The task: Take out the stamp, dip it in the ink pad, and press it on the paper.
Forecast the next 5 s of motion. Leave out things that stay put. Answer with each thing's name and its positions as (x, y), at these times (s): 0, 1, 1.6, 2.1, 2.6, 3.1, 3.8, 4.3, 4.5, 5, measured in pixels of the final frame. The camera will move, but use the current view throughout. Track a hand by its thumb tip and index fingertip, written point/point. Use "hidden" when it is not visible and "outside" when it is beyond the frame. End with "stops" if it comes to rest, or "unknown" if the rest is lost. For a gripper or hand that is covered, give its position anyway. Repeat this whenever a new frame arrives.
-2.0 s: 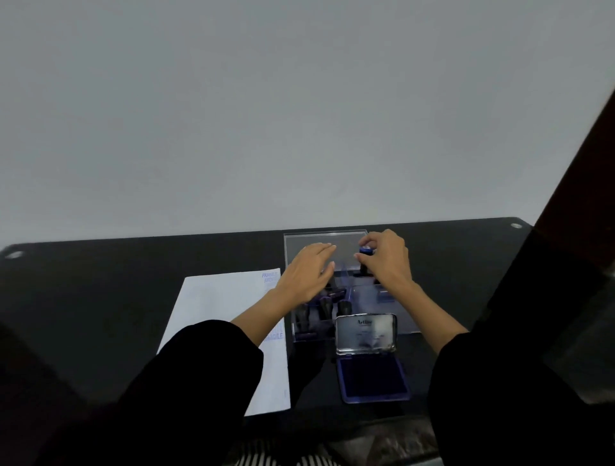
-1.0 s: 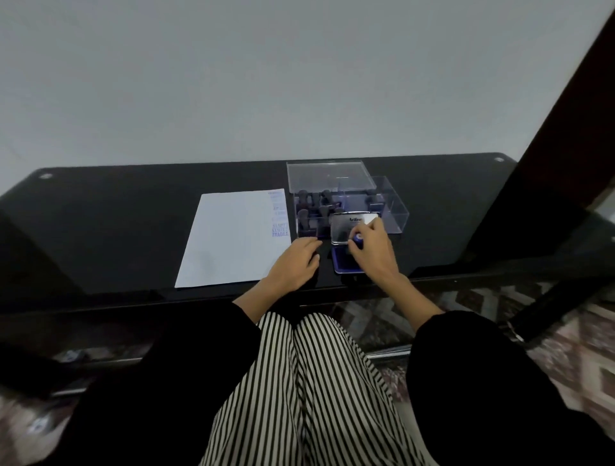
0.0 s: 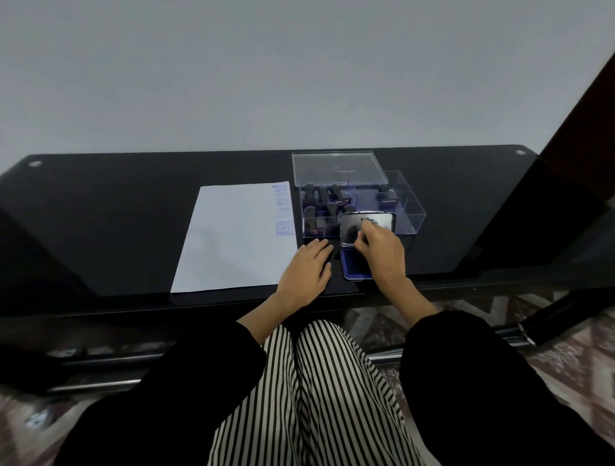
black stamp with dark blue top: hidden hidden hidden hidden hidden (330, 202) (281, 226) (283, 228) (283, 232) (278, 237)
left hand: (330, 260)/(331, 240) (330, 260)/(331, 240) (330, 260)/(331, 240) (329, 259)/(331, 240) (330, 260)/(332, 240) (272, 209)/(282, 207) (261, 228)/(259, 212) (262, 236)/(259, 220) stops
right hand: (365, 235)/(368, 241) (367, 245)/(369, 250) (366, 237)/(368, 244) (363, 238)/(367, 244) (361, 240)/(365, 245) (320, 197)/(318, 194) (272, 215)/(275, 214) (274, 217)/(276, 215) (275, 219)/(276, 220) (281, 223)/(275, 216)

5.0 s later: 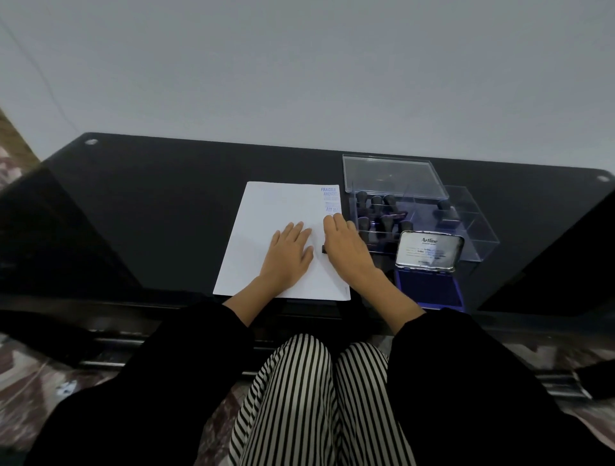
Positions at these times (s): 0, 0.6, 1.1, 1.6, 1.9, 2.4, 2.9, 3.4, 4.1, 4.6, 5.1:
black stamp with dark blue top: (327, 247) (326, 248) (326, 249) (326, 249) (326, 249) (326, 247) (359, 213) (385, 205) (437, 187) (425, 211) (424, 217)
left hand: (309, 245)/(307, 225) (310, 245)/(306, 225) (309, 245)/(306, 225) (310, 244)/(307, 225) (309, 244)/(306, 225) (310, 245)/(307, 225) (309, 245)/(307, 226) (325, 224)/(324, 208) (416, 182)/(415, 166) (416, 197)/(415, 179) (414, 196)/(414, 180)
right hand: (333, 232)/(326, 224) (338, 254)/(329, 243) (337, 264)/(329, 249) (339, 259)/(330, 245) (337, 247)/(329, 234) (336, 237)/(324, 226) (365, 208)/(359, 202) (383, 197)/(391, 189) (433, 182)/(443, 167) (418, 207)/(423, 198) (419, 203)/(427, 203)

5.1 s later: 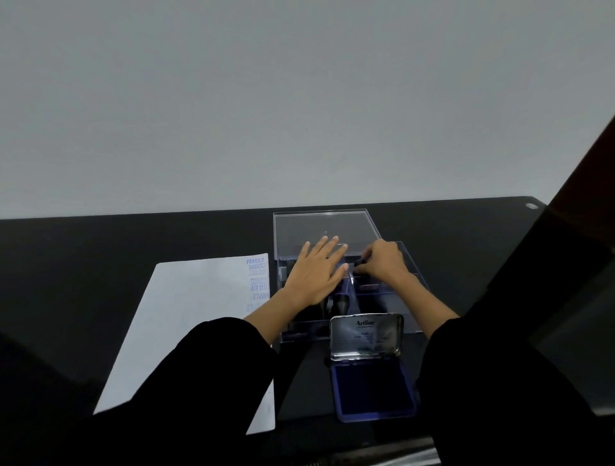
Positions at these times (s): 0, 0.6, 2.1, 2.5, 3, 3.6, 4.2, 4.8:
black stamp with light blue top: hidden hidden (361, 312) (368, 357) hidden hidden hidden hidden
left hand: (345, 263)/(345, 241) (295, 249)/(297, 235) (307, 322)/(312, 306) (317, 392)/(316, 360) (321, 385)/(321, 349) stops
right hand: (354, 267)/(364, 264) (323, 251)/(323, 248) (354, 316)/(356, 294) (361, 373)/(364, 355) (362, 369)/(366, 373) (358, 361)/(368, 375) (362, 365)/(370, 378) (364, 361)/(370, 376)

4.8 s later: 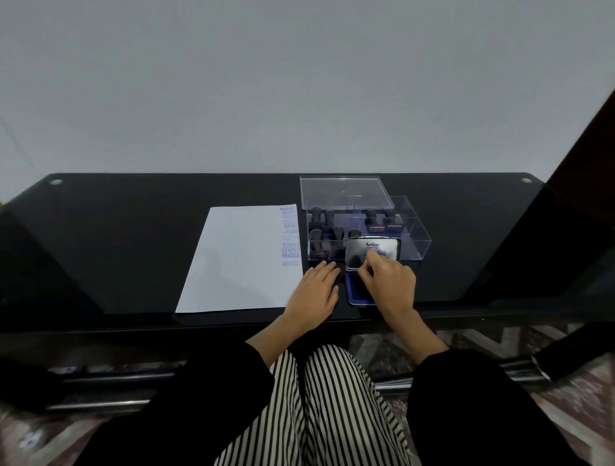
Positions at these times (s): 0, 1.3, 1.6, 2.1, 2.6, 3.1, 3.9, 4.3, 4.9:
black stamp with light blue top: hidden hidden (371, 277) (363, 259) (307, 231) (290, 250) (288, 258) (285, 265) (285, 265)
left hand: (337, 282)/(339, 263) (337, 283)/(339, 263) (337, 282)/(339, 262) (334, 278)/(339, 260) (264, 235)/(273, 227) (263, 252)/(267, 236) (266, 261)/(265, 245) stops
right hand: (370, 271)/(374, 276) (370, 287)/(375, 293) (370, 273)/(375, 276) (358, 255)/(368, 257) (297, 218)/(307, 217) (278, 238)/(286, 239) (277, 246)/(287, 246) (282, 250)/(288, 251) (282, 251)/(287, 250)

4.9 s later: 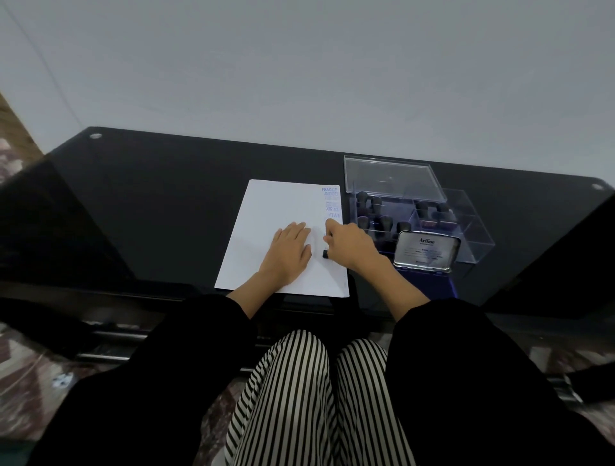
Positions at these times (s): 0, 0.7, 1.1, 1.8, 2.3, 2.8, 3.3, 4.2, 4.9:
black stamp with light blue top: (329, 252) (327, 252) (328, 252) (328, 252) (328, 253) (328, 249) (352, 220) (403, 186) (394, 205)
left hand: (307, 243)/(306, 226) (307, 243)/(307, 225) (307, 243)/(307, 225) (308, 243)/(307, 225) (307, 243)/(307, 225) (308, 243)/(307, 225) (316, 227)/(320, 213) (375, 188)/(380, 177) (372, 190)/(379, 175)
right hand: (327, 236)/(333, 236) (329, 238)/(331, 238) (330, 237)/(331, 236) (331, 236)/(330, 238) (332, 242)/(331, 240) (328, 236)/(333, 235) (350, 208)/(358, 200) (392, 178)/(406, 171) (391, 193)/(399, 187)

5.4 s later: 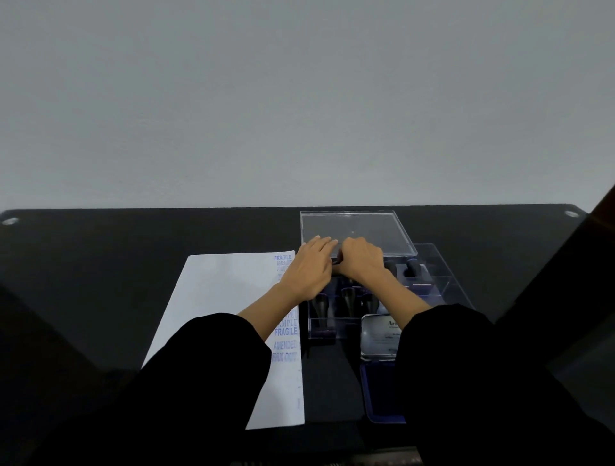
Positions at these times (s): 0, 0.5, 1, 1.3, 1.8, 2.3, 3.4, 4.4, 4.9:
black stamp with light blue top: (339, 266) (357, 243) (411, 323) (415, 375) (403, 386) hidden hidden hidden hidden
left hand: (326, 257)/(334, 237) (330, 247)/(329, 223) (351, 329)/(358, 311) (350, 386)/(356, 362) (351, 390)/(352, 352) stops
right hand: (333, 261)/(345, 258) (348, 233)/(357, 219) (402, 314)/(409, 292) (401, 374)/(403, 348) (388, 365)/(401, 380) (391, 380)/(398, 397) (400, 369)/(402, 393) (391, 345)/(394, 363) (405, 380)/(403, 403)

